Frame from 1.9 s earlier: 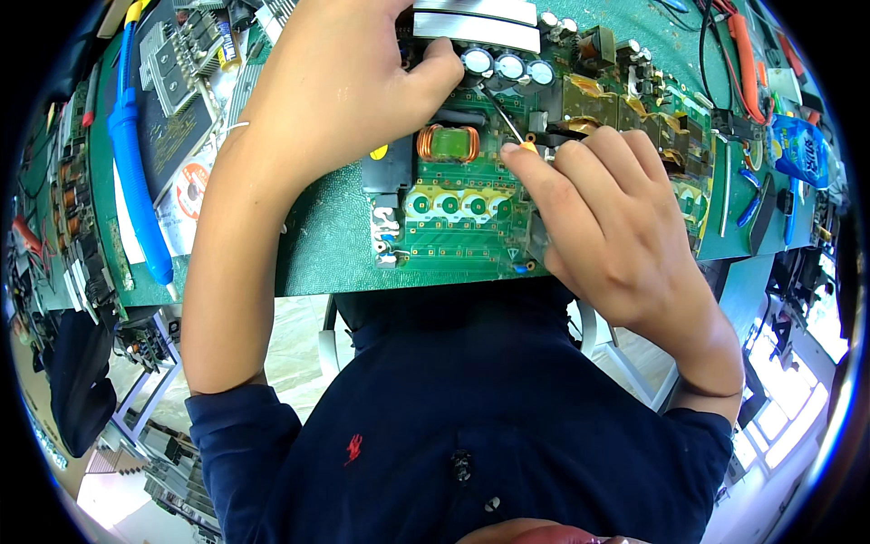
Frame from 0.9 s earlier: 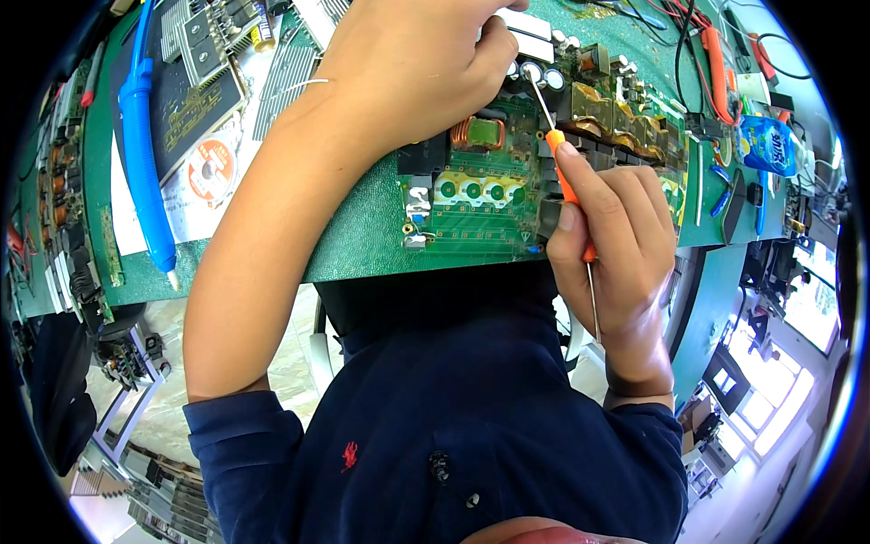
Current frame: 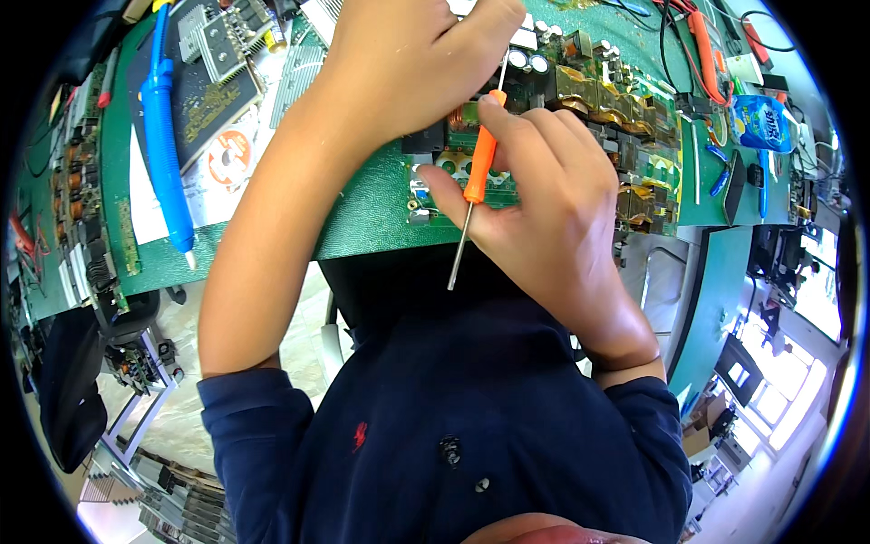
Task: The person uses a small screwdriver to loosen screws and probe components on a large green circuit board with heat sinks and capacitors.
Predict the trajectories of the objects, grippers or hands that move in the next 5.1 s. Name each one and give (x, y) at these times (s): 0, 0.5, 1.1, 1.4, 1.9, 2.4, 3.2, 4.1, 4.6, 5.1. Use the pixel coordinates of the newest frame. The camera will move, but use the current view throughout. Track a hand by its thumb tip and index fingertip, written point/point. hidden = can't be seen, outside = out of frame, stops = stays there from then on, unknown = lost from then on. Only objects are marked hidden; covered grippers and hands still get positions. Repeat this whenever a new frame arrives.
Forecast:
orange-handled screwdriver: (483, 152) (464, 164) (411, 146) (400, 134) (408, 139) (423, 145) (463, 159) (445, 134) (467, 133) (419, 120)
left hand: outside (442, 260)/(428, 182) (368, 190)/(371, 157) (359, 182)/(365, 149) (366, 187)/(372, 150) (382, 200)/(386, 154) (439, 216)/(442, 176) (417, 185)/(422, 144) (444, 186)/(449, 154) (388, 167)/(385, 136)
right hand: (448, 175)/(483, 107) (431, 203)/(471, 112) (438, 191)/(435, 130) (452, 174)/(451, 112) (447, 186)/(452, 114) (447, 186)/(457, 110) (548, 109)/(548, 63) (538, 73)/(510, 47) stops

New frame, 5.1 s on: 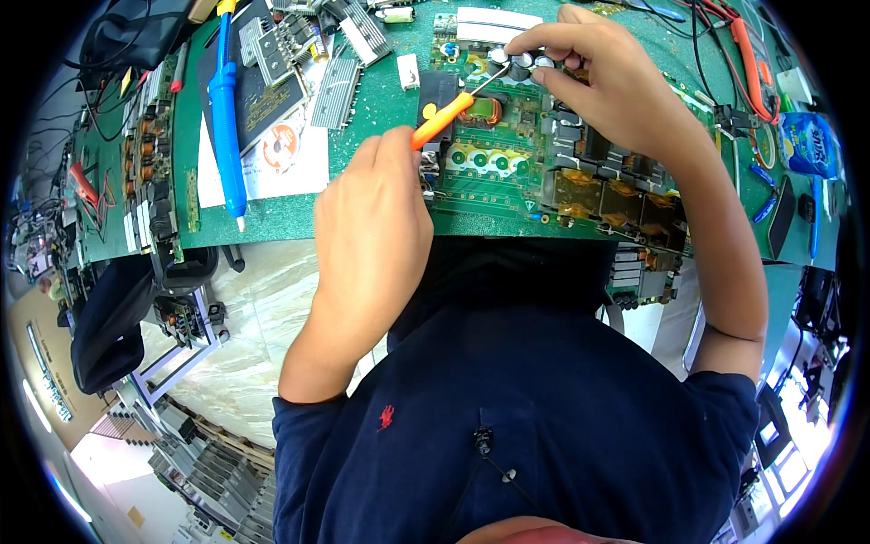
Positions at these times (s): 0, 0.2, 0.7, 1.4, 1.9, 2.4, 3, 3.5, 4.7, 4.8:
orange-handled screwdriver: (436, 124) (443, 126) (473, 138) (442, 119) (438, 104) (429, 100) (446, 132) (447, 123) (477, 128) (477, 128)
left hand: (408, 164)/(406, 137) (408, 176)/(412, 134) (443, 202)/(442, 146) (405, 171)/(419, 120) (390, 154)/(413, 101) (374, 141)/(403, 97) (426, 162)/(433, 129) (424, 158)/(427, 138) (453, 186)/(452, 167) (457, 181)/(455, 167)
right hand: (552, 77)/(522, 54) (550, 76)/(520, 55) (548, 74)/(518, 54) (532, 65)/(518, 50) (525, 65)/(517, 53) (526, 62)/(519, 51) (534, 68)/(527, 45) (533, 71)/(526, 47) (526, 77)/(532, 52) (526, 77)/(532, 52)

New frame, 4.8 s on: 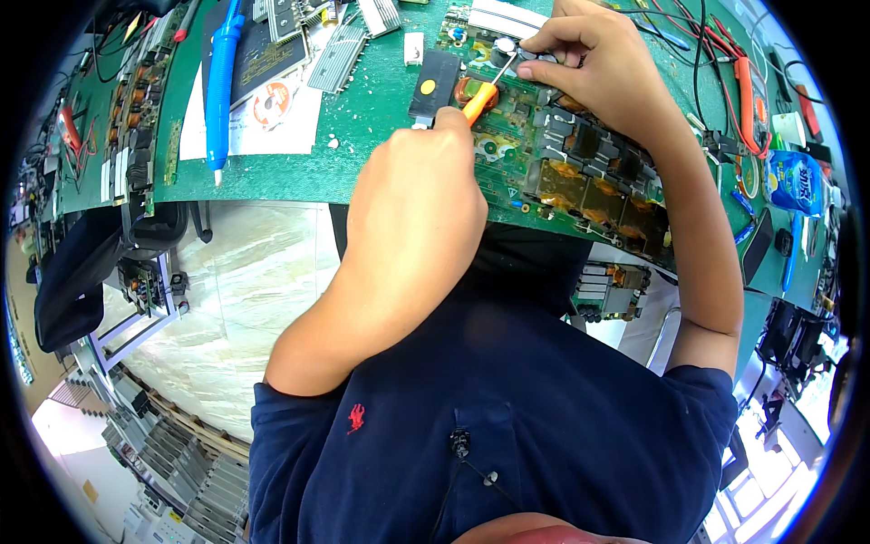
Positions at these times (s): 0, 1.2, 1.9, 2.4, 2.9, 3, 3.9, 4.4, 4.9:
orange-handled screwdriver: (472, 110) (476, 103) (482, 94) (495, 94) (506, 98) (511, 99) (479, 86) (493, 85) (502, 98)
left hand: (444, 159)/(443, 146) (446, 156)/(443, 127) (458, 142)/(456, 101) (471, 156)/(461, 88) (489, 161)/(475, 93) (490, 170)/(481, 104) (460, 114)/(465, 83) (471, 120)/(472, 85) (497, 131)/(491, 88)
right hand: (527, 72)/(537, 50) (530, 68)/(538, 39) (536, 66)/(544, 10) (538, 58)/(545, 9) (536, 58)/(544, 11) (536, 57)/(544, 10) (540, 62)/(547, 10) (542, 58)/(536, 5) (540, 136)/(524, 87)

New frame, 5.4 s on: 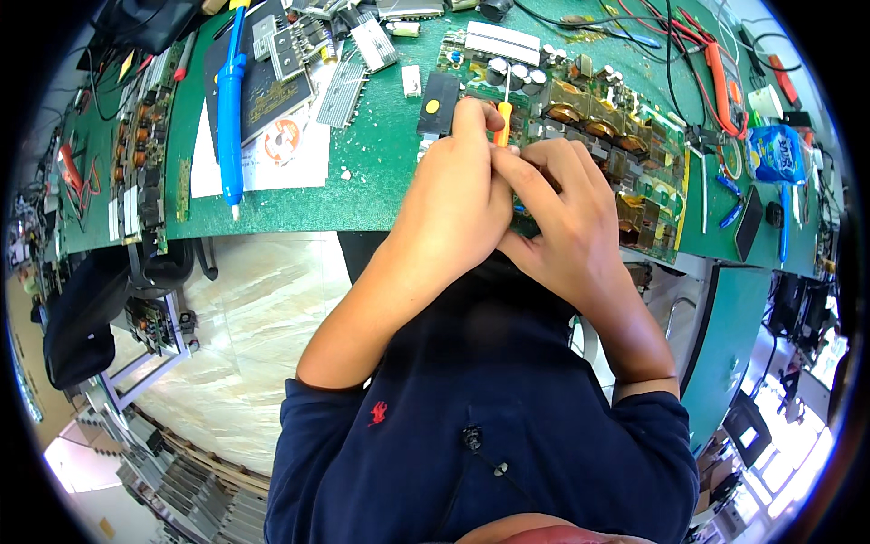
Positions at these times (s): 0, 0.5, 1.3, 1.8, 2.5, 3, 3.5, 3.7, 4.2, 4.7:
orange-handled screwdriver: (502, 135) (496, 132) (503, 132) (512, 153) (523, 152) (517, 152) (502, 143) (504, 141) (524, 147) (518, 139)
left hand: (497, 153)/(491, 125) (493, 152)/(487, 132) (510, 159)/(505, 131) (468, 52)/(475, 33) (483, 41)/(499, 25) (483, 42)/(501, 25) (482, 48)/(495, 26) (481, 48)/(498, 22) (478, 51)/(494, 24) (477, 49)/(491, 24)
right hand: (497, 215)/(491, 148) (481, 207)/(493, 141) (501, 189)/(502, 140) (509, 178)/(504, 146) (529, 184)/(515, 147) (515, 183)/(513, 148) (489, 170)/(498, 135) (488, 168)/(498, 127) (514, 174)/(514, 129) (503, 167)/(506, 123)

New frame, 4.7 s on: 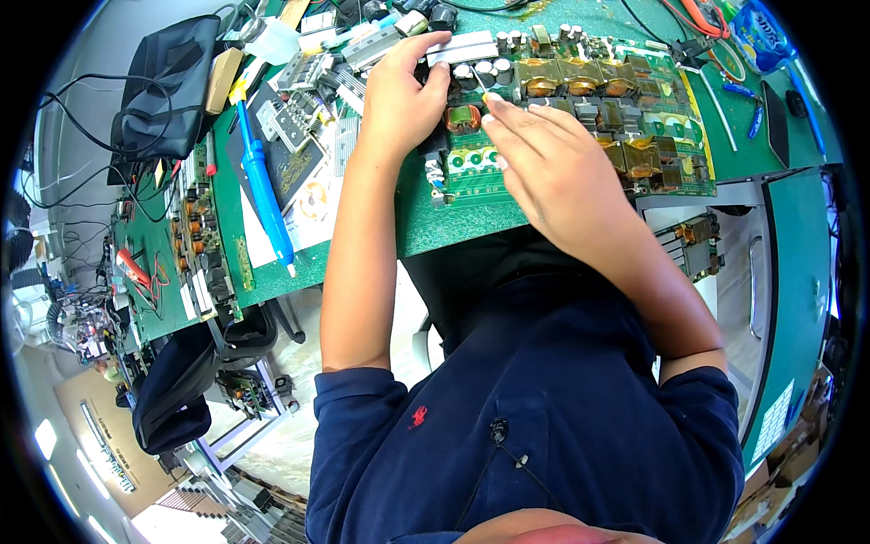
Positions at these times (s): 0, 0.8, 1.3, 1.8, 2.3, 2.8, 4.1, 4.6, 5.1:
left hand: (445, 65)/(447, 38) (444, 64)/(449, 33) (478, 85)/(442, 36) (489, 91)/(434, 39) (486, 90)/(437, 38) (465, 67)/(442, 36) (537, 226)/(508, 182) (527, 210)/(511, 174) (535, 211)/(518, 190)

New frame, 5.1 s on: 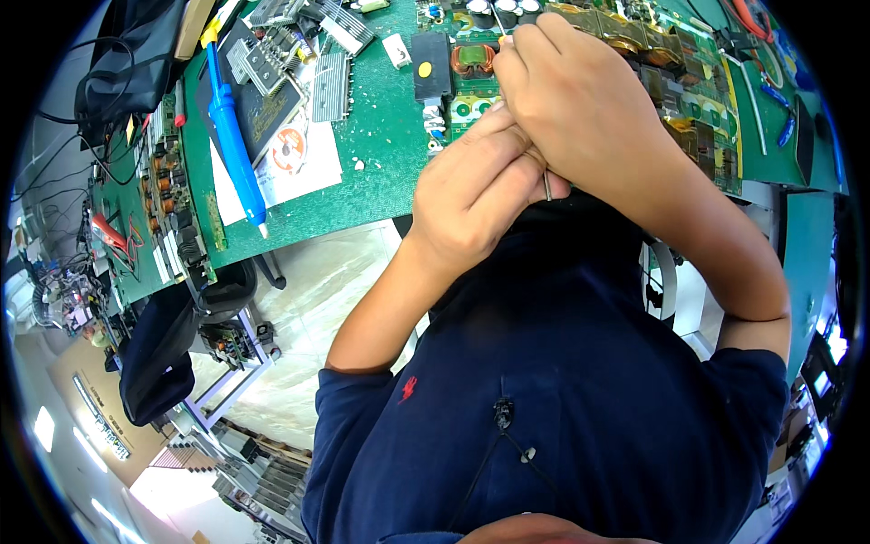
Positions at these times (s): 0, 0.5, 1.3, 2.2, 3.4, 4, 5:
orange-handled screwdriver: (521, 90) (520, 89) (518, 80) (521, 83) (551, 71) (561, 59) (558, 63)
left hand: (552, 177)/(537, 153) (546, 166)/(537, 140) (563, 173)/(535, 133) (557, 170)/(535, 146) (480, 13)/(464, 6) (488, 9)/(464, 3) (484, 15)/(475, 2)
right hand: (525, 104)/(520, 70) (522, 106)/(514, 69) (527, 106)/(509, 51) (526, 106)/(516, 73) (549, 76)/(534, 48) (564, 73)/(541, 36) (554, 73)/(531, 32)

